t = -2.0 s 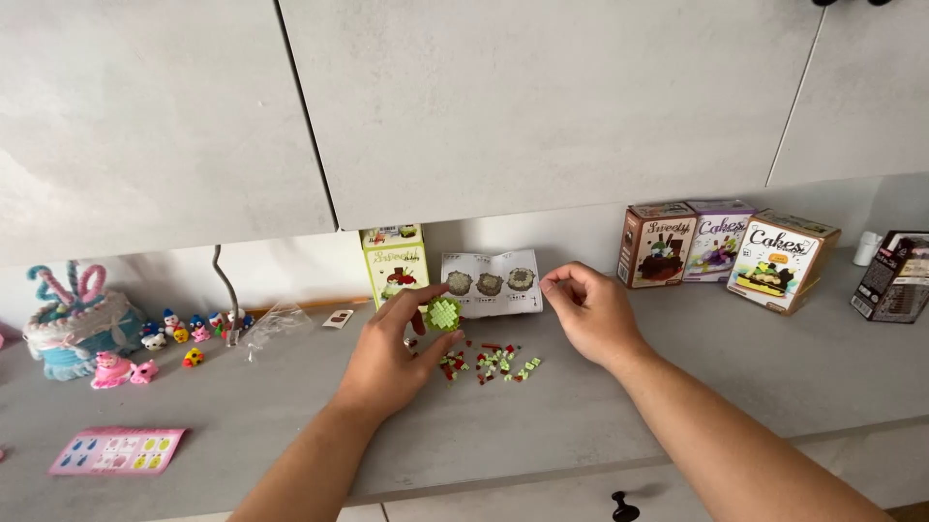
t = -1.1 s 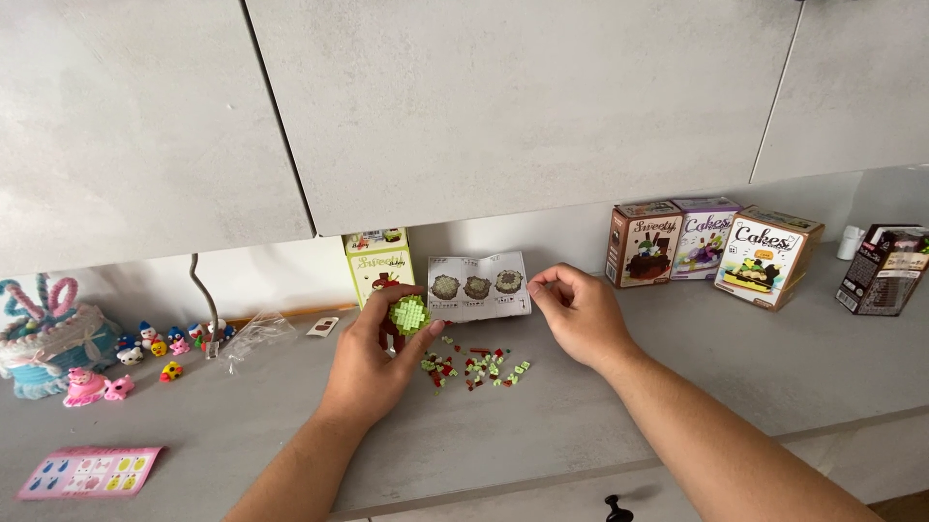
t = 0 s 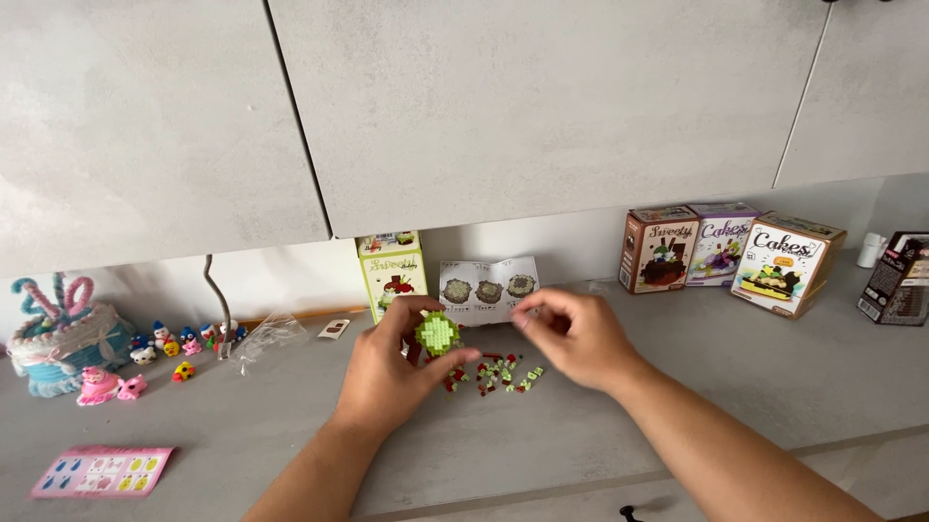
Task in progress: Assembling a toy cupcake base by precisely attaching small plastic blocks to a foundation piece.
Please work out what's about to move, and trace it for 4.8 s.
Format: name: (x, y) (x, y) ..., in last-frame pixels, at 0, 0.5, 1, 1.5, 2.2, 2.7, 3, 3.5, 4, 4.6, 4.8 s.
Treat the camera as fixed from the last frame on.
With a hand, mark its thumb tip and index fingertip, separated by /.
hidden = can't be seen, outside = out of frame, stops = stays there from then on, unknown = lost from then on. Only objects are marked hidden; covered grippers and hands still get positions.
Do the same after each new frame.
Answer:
round green block cupcake base: (437, 334) (470, 350) (482, 348) (481, 354) (462, 328) (447, 316) (432, 307) (432, 311) (437, 311) (437, 312) (431, 306)
left hand: (472, 357)/(437, 313) (502, 388)/(468, 330) (471, 354)/(485, 326) (473, 357)/(486, 332) (451, 332)/(459, 309) (438, 318)/(445, 295) (424, 311)/(428, 289) (424, 313)/(429, 294) (428, 314)/(434, 295) (428, 314)/(434, 295) (423, 312)/(426, 292)
right hand: (524, 323)/(518, 319) (485, 363)/(481, 361) (494, 356)/(493, 359) (495, 363)/(494, 364) (541, 291)/(559, 278) (534, 307)/(551, 298) (529, 299)/(545, 302) (523, 316)/(534, 317) (524, 324)/(538, 318) (545, 329)/(542, 326) (552, 357)/(533, 351)

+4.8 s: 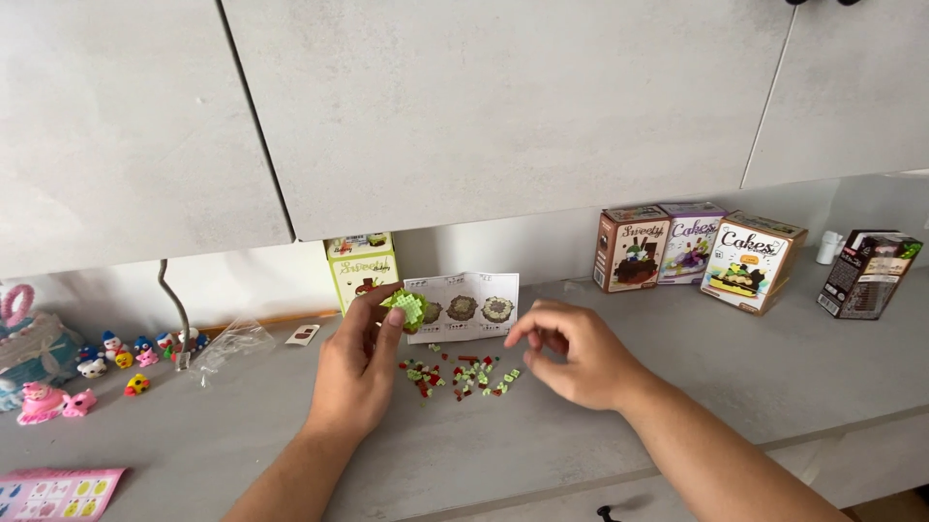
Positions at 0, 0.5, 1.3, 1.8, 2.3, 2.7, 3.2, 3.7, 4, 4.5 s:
round green block cupcake base: (405, 309) (411, 313) (430, 326) (449, 336) (446, 335) (445, 334) (431, 323) (416, 310) (419, 313) (428, 319)
tiny light green block: (515, 373) (505, 378) (506, 335) (499, 328) (516, 305) (527, 276) (521, 261) (500, 357) (497, 363) (485, 368)
left hand: (396, 315)/(399, 294) (400, 316)/(407, 298) (420, 330)/(427, 306) (440, 341)/(448, 318) (436, 339)/(443, 321) (436, 339)/(441, 319) (424, 326)/(429, 303) (406, 315)/(410, 294) (410, 316)/(413, 295) (419, 320)/(424, 300)
right hand: (528, 358)/(510, 352) (506, 383)/(504, 385) (508, 334)/(507, 336) (497, 342)/(495, 327) (522, 301)/(520, 299) (530, 281)/(527, 266) (529, 269)/(524, 256) (506, 362)/(495, 359) (505, 366)/(492, 362) (485, 372)/(486, 370)

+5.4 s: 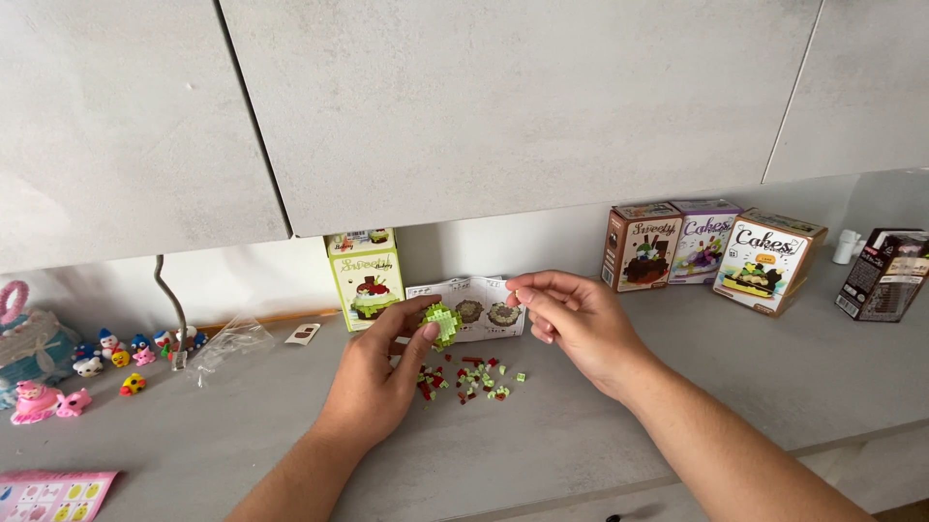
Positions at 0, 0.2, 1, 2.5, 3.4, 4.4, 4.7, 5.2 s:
round green block cupcake base: (440, 325) (442, 326) (450, 331) (459, 339) (463, 339) (434, 320) (440, 326) (445, 332)
tiny light green block: (511, 299) (509, 300) (491, 316) (473, 332) (476, 336) hidden hidden hidden
tiny light green block: hidden hidden hidden hidden hidden (485, 392) (480, 394) (501, 311)
left hand: (431, 330)/(438, 303) (433, 331)/(438, 305) (441, 339)/(446, 312) (455, 349)/(463, 321) (456, 350)/(466, 318) (428, 326)/(429, 305) (434, 333)/(437, 307) (439, 337)/(442, 315)
right hand: (519, 294)/(505, 287) (518, 297)/(500, 292) (497, 321)/(489, 313) (478, 336)/(476, 327) (482, 344)/(469, 323) (486, 400)/(495, 390) (480, 397)/(490, 394) (507, 316)/(501, 312)

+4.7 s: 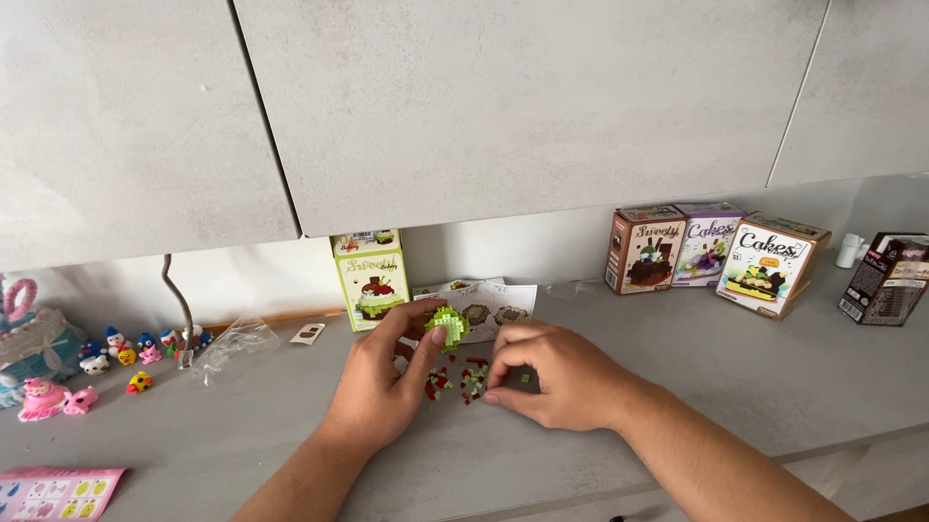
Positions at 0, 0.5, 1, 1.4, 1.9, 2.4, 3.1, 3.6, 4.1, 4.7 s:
round green block cupcake base: (446, 326) (451, 332) (459, 339) (466, 342) (468, 341) (471, 343) (473, 350) (471, 352) (466, 342) (459, 334)
tiny light green block: (485, 394) (506, 312) (501, 317) (486, 344) (483, 341) (485, 339) (486, 344) (484, 345) (484, 331) (486, 321)
left hand: (440, 333)/(443, 307) (445, 337)/(448, 315) (455, 344)/(465, 316) (462, 350)/(465, 319) (471, 354)/(468, 327) (469, 353)/(472, 320) (467, 356)/(478, 324) (467, 355)/(477, 328) (460, 345)/(468, 323) (454, 340)/(460, 311)
right hand: (485, 398)/(495, 394) (512, 317)/(506, 313) (508, 324)/(510, 309) (490, 353)/(487, 334) (486, 348)/(488, 332) (487, 347)/(489, 328) (490, 353)/(485, 335) (487, 356)/(484, 337) (488, 341)/(482, 331) (495, 327)/(484, 332)

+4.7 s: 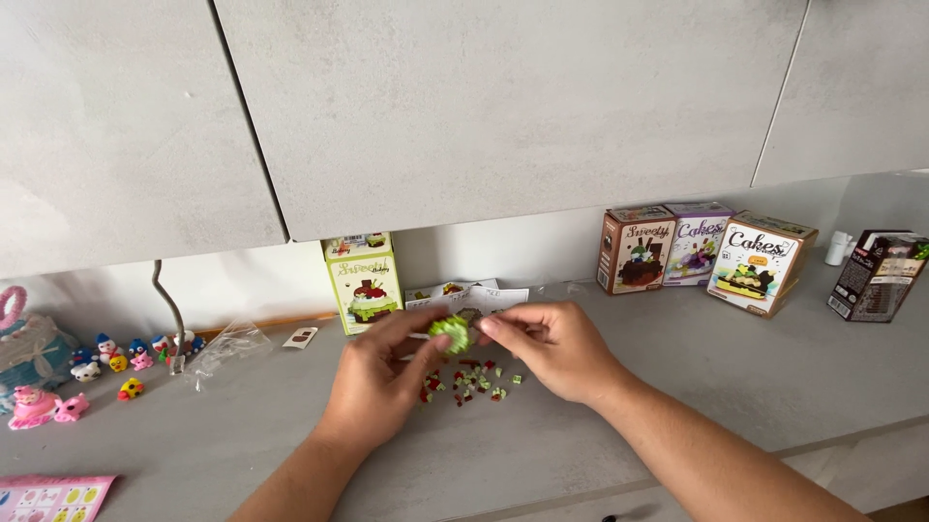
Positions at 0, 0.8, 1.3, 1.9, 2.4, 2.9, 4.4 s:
round green block cupcake base: (450, 335) (442, 327) (448, 334) (443, 319) (434, 317) (438, 321) (442, 331)
tiny light green block: (478, 322) (494, 311) (483, 322) (459, 295) (449, 304) (449, 308) (447, 318)
left hand: (445, 341)/(450, 312) (436, 337)/(439, 311) (443, 345)/(445, 320) (438, 332)/(433, 314) (430, 328)/(426, 309) (434, 331)/(431, 311) (439, 341)/(439, 317)
right hand: (486, 328)/(476, 332) (499, 317)/(496, 313) (489, 332)/(481, 316) (464, 302)/(455, 300) (456, 309)/(452, 310) (455, 314)/(452, 310) (449, 327)/(438, 321)

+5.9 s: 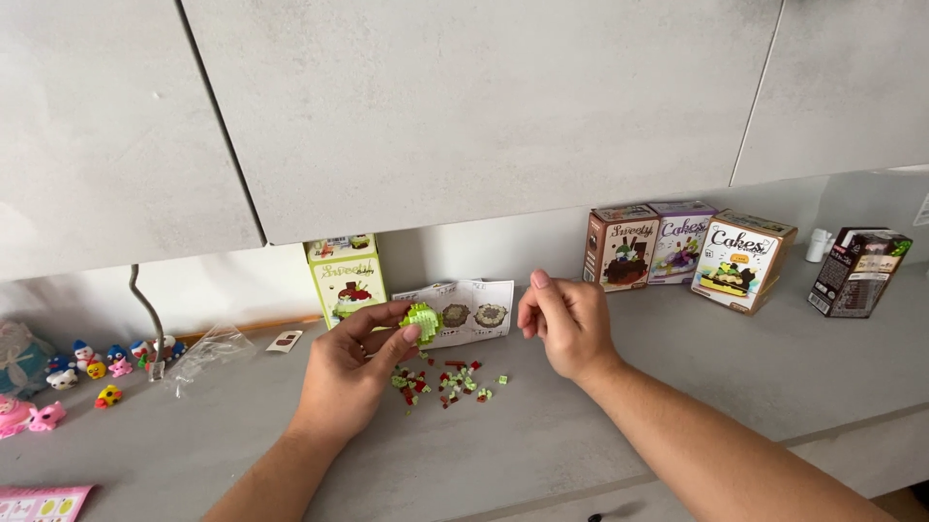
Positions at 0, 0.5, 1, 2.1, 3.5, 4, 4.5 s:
round green block cupcake base: (420, 323) (409, 319) (412, 322) (424, 328) (441, 344) stops
tiny light green block: (483, 393) (483, 393) (482, 393) (495, 295) (454, 334) stops
left hand: (413, 330)/(412, 310) (404, 323)/(405, 305) (410, 327)/(411, 309) (420, 335)/(422, 317) (440, 354)/(442, 328) (444, 361)/(447, 334) (440, 353)/(446, 329)
right hand: (536, 277)/(522, 326) (504, 369)/(497, 371) (487, 399)/(487, 393) (506, 302)/(495, 287) (458, 339)/(452, 325) (460, 348)/(452, 335) (460, 338)/(451, 332)

